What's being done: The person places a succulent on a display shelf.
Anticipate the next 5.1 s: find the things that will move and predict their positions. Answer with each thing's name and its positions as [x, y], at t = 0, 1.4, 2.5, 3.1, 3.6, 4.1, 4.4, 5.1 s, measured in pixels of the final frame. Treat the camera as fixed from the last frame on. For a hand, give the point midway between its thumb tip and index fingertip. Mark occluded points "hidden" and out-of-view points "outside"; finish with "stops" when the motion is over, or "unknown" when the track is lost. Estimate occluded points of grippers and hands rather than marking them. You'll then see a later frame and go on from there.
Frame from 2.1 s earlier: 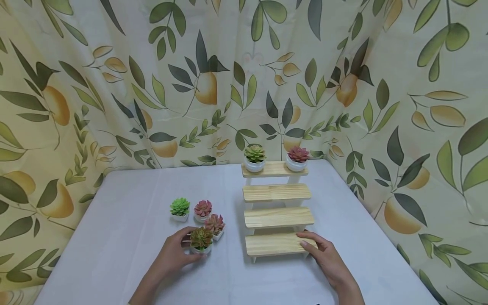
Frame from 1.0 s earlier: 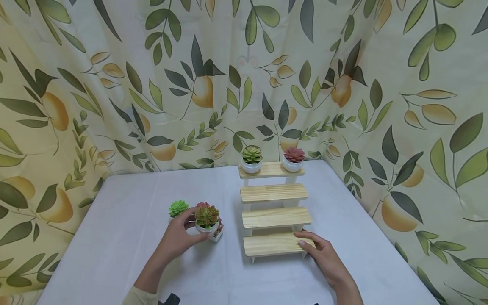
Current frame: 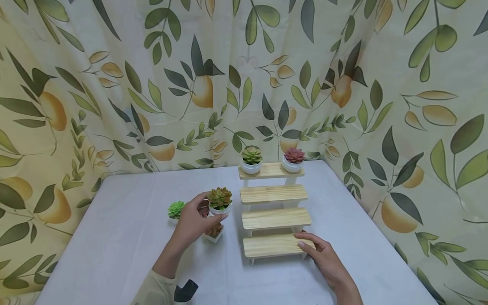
olive-orange succulent in round white pot: [220, 202] [242, 192] [249, 188] [253, 186] [255, 187] stops
left hand: [230, 202] [251, 193] [258, 189] [263, 189] stops

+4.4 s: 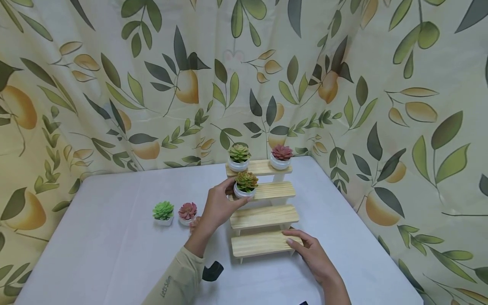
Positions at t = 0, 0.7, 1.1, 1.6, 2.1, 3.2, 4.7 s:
left hand: [255, 187] [254, 189] [252, 190] [250, 190] [243, 191] [229, 200] [219, 212]

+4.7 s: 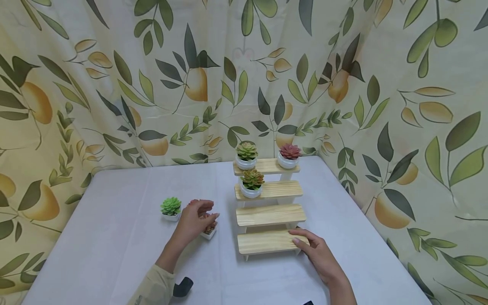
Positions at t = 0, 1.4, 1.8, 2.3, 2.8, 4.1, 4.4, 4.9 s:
pale pink succulent in square white pot: [210, 229] [204, 229] [204, 229] [204, 231] [206, 231] [212, 229] [214, 228] [219, 223]
left hand: [225, 209] [219, 225] [216, 227] [214, 230] [215, 231] [221, 229] [224, 227] [230, 222]

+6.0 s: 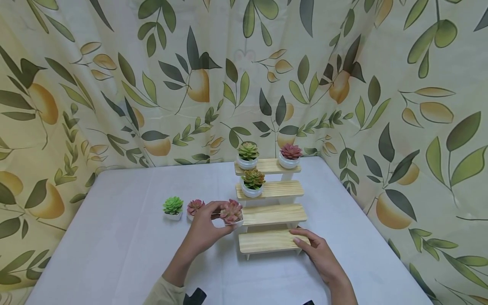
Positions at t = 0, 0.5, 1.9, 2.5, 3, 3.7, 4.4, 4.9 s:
pale pink succulent in square white pot: [232, 213] [239, 213] [257, 212] [265, 211] [269, 209] [276, 208] [286, 202] [291, 202]
left hand: [242, 215] [248, 214] [267, 214] [275, 213] [279, 212] [285, 209] [295, 205] [299, 204]

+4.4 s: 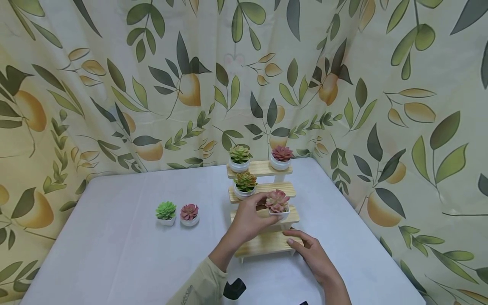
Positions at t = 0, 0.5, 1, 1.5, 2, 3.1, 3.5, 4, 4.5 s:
pale pink succulent in square white pot: [278, 203] [283, 203] [285, 199] [283, 191] [284, 188] [286, 184] stops
left hand: [287, 206] [291, 205] [293, 199] [292, 192] [292, 189] [294, 184] [292, 182] [289, 185] [286, 192]

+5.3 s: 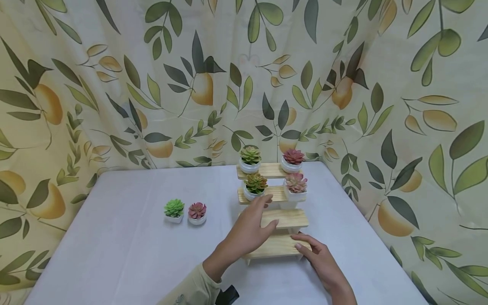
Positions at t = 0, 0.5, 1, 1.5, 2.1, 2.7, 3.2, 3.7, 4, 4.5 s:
left hand: [285, 208] [268, 215] [248, 212] [233, 209] [218, 204] [210, 205] stops

